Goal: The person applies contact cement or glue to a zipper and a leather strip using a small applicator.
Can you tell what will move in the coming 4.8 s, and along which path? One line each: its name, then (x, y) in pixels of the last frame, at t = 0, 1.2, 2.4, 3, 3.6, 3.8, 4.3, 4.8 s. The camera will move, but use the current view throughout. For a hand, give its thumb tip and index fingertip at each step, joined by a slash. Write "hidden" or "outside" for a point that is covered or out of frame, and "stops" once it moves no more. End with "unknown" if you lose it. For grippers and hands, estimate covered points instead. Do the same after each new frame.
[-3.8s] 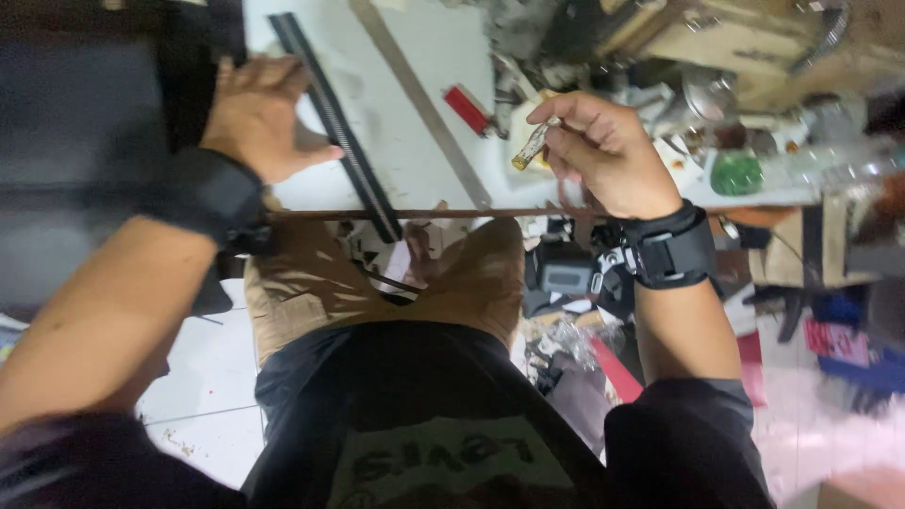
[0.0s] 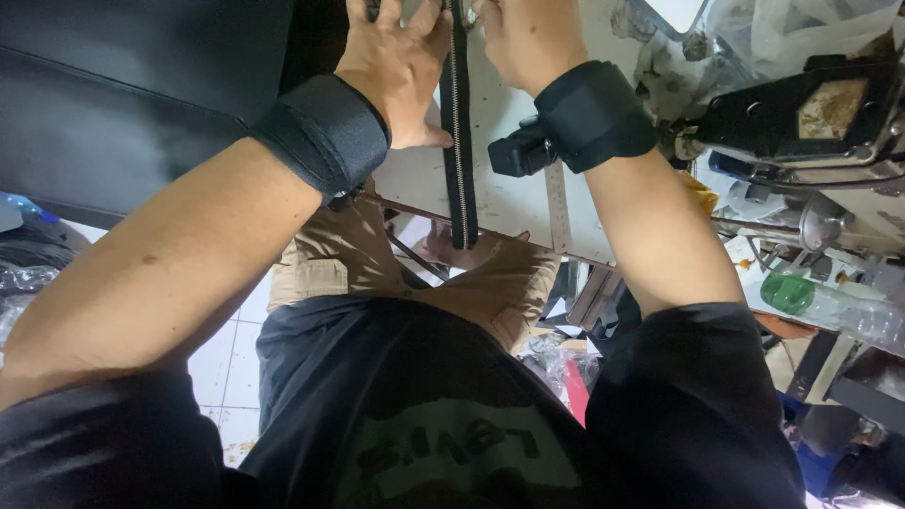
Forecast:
small white glue applicator: hidden (479, 46) (468, 8) (582, 112) (694, 207) (683, 203) (681, 215) (524, 63)
black zipper with metal teeth: (455, 106) (453, 101) (454, 98) (459, 103) (458, 93) (458, 86) (451, 91) (458, 95)
left hand: (432, 135)/(436, 6) (431, 131)/(440, 1) (433, 133)/(439, 3) (439, 131)/outside (451, 134)/(453, 40) (453, 142)/(451, 50) (449, 142)/(443, 49) (445, 142)/(441, 50)

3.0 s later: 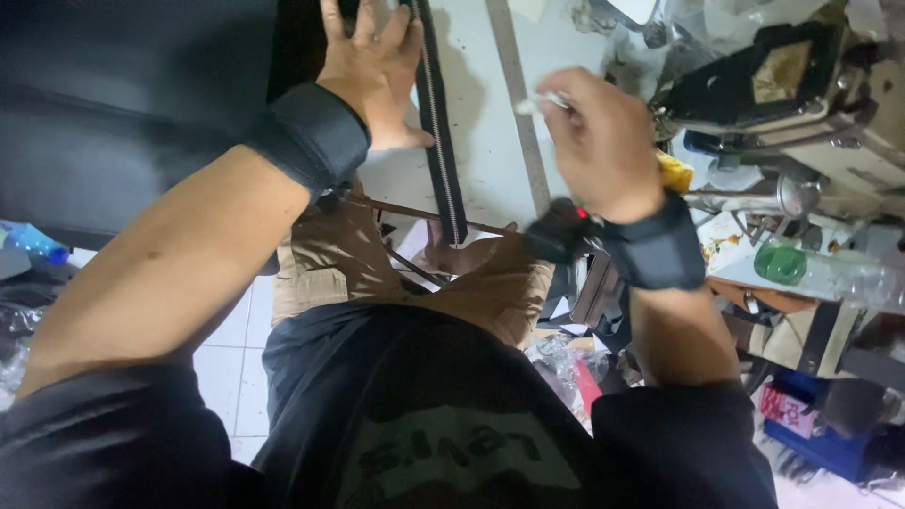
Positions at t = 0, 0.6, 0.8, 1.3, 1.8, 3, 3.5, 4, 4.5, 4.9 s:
small white glue applicator: (542, 102) (667, 184) (656, 181) (655, 194) (485, 64) (445, 44) (440, 31) (439, 48) (430, 45) (443, 54)
left hand: (419, 139)/(414, 15) (428, 139)/(421, 52) (431, 147)/(420, 61) (427, 147)/(413, 61) (424, 148)/(411, 63) (419, 151)/(413, 66) (422, 154)/(421, 75) (420, 152)/(412, 70) stops
right hand: (541, 109)/(542, 93) (676, 184)/(675, 175) (665, 178)/(662, 169) (667, 190)/(659, 179) (500, 61)/(494, 44) (451, 34)/(445, 28) (441, 22)/(440, 20) (446, 43)/(438, 33) (437, 40)/(429, 34) (448, 53)/(441, 42)

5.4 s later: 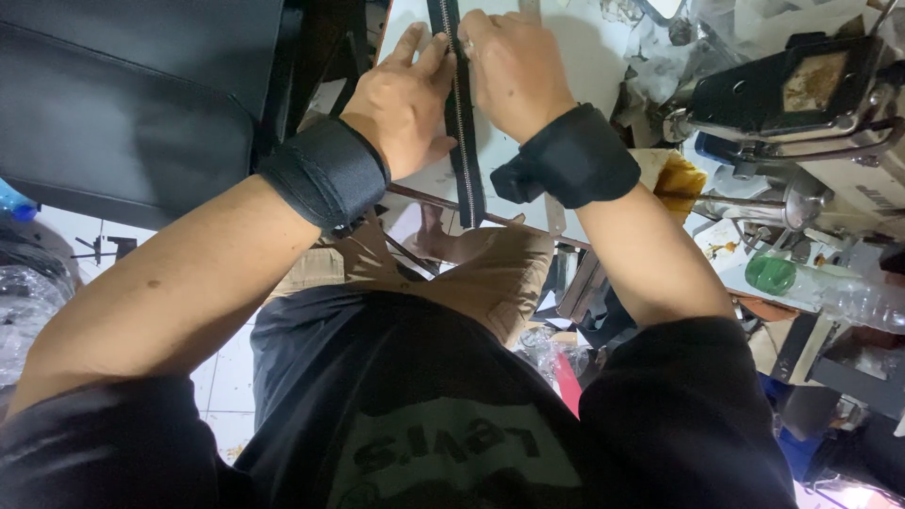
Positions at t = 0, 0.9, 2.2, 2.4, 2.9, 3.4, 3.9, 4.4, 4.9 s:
small white glue applicator: (468, 47) (474, 65) (480, 51) (471, 36) (484, 86) (727, 193) (686, 172) (697, 208) (531, 72)
black zipper with metal teeth: (458, 91) (459, 89) (457, 87) (459, 86) (461, 86) (479, 93) (476, 69) (475, 75) (464, 84)
left hand: (445, 139)/(447, 52) (447, 137)/(448, 53) (446, 135)/(447, 50) (445, 137)/(447, 50) (449, 135)/(451, 52) (463, 136)/(474, 43) (466, 139)/(462, 54) (462, 135)/(458, 48) (452, 133)/(450, 46)
right hand: (476, 45)/(472, 40) (484, 60)/(480, 57) (485, 54)/(483, 44) (480, 35)/(475, 26) (506, 89)/(496, 79) (744, 197)/(746, 190) (705, 173)/(698, 161) (712, 205)/(705, 191) (550, 68)/(545, 53)

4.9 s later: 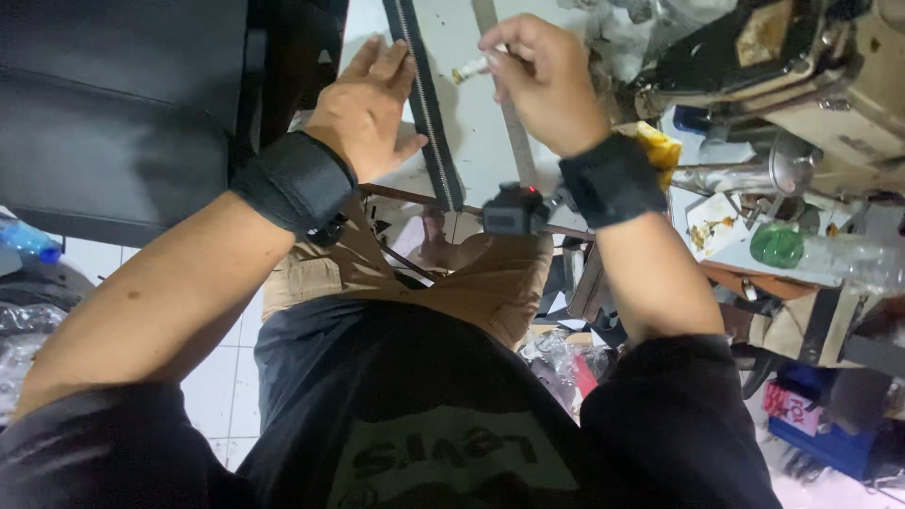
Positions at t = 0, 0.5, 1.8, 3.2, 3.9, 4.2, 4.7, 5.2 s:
small white glue applicator: (475, 66) (439, 31) (433, 29) (429, 64) (429, 52) (426, 59) (442, 61) (436, 69)
left hand: (416, 136)/(402, 54) (413, 141)/(411, 63) (412, 139)/(408, 60) (413, 137)/(407, 58) (412, 138)/(415, 78) stops
right hand: (492, 60)/(485, 47) (452, 17)/(445, 12) (439, 15)/(442, 17) (443, 64)/(433, 57) (437, 50)/(430, 39) (438, 59)/(428, 51) (444, 57)/(442, 50) (444, 65)/(437, 58)

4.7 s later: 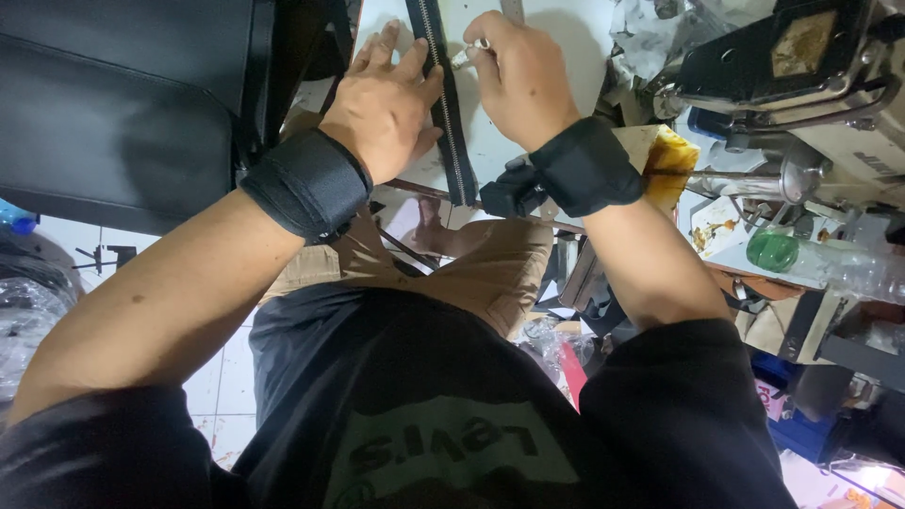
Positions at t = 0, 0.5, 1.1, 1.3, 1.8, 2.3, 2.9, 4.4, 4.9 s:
small white glue applicator: (470, 52) (462, 60) (709, 155) (687, 159) (670, 146) (683, 188) (484, 44) (469, 46) (475, 57)
black zipper with metal teeth: (443, 72) (443, 73) (455, 73) (458, 55) (459, 47) (453, 51) (443, 58) (447, 72) (449, 72)
left hand: (430, 128)/(435, 64) (430, 128)/(437, 64) (442, 129)/(445, 58) (449, 130)/(449, 58) (456, 136)/(446, 61) (450, 135)/(443, 66) (439, 140)/(436, 65) stops
right hand: (472, 48)/(471, 41) (471, 57)/(464, 49) (723, 159)/(719, 149) (700, 159)/(702, 149) (688, 148)/(681, 135) (703, 174)/(692, 163) (501, 36)/(496, 25) (479, 35)/(482, 41) (482, 47)/(485, 52)

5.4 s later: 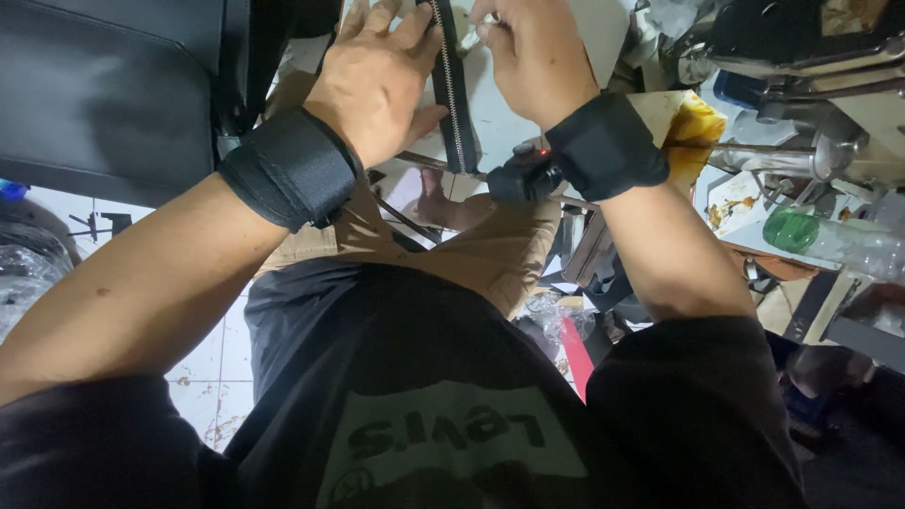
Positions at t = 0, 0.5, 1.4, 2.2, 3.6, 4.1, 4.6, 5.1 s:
small white glue applicator: (478, 31) (488, 43) (508, 93) (692, 129) (476, 23) (479, 45) (474, 62) (463, 45)
black zipper with metal teeth: (444, 40) (448, 37) (445, 32) (461, 2) (442, 19) stops
left hand: (433, 108)/(435, 29) (432, 105)/(432, 29) (433, 103)/(438, 22) (452, 121)/(446, 32) (440, 122)/(436, 37) stops
right hand: (487, 25)/(481, 21) (497, 44)/(486, 35) (533, 99)/(521, 89) (720, 126)/(709, 112) (487, 13)/(479, 1) (489, 39)/(480, 29) (490, 57)/(472, 47) (482, 47)/(465, 35)

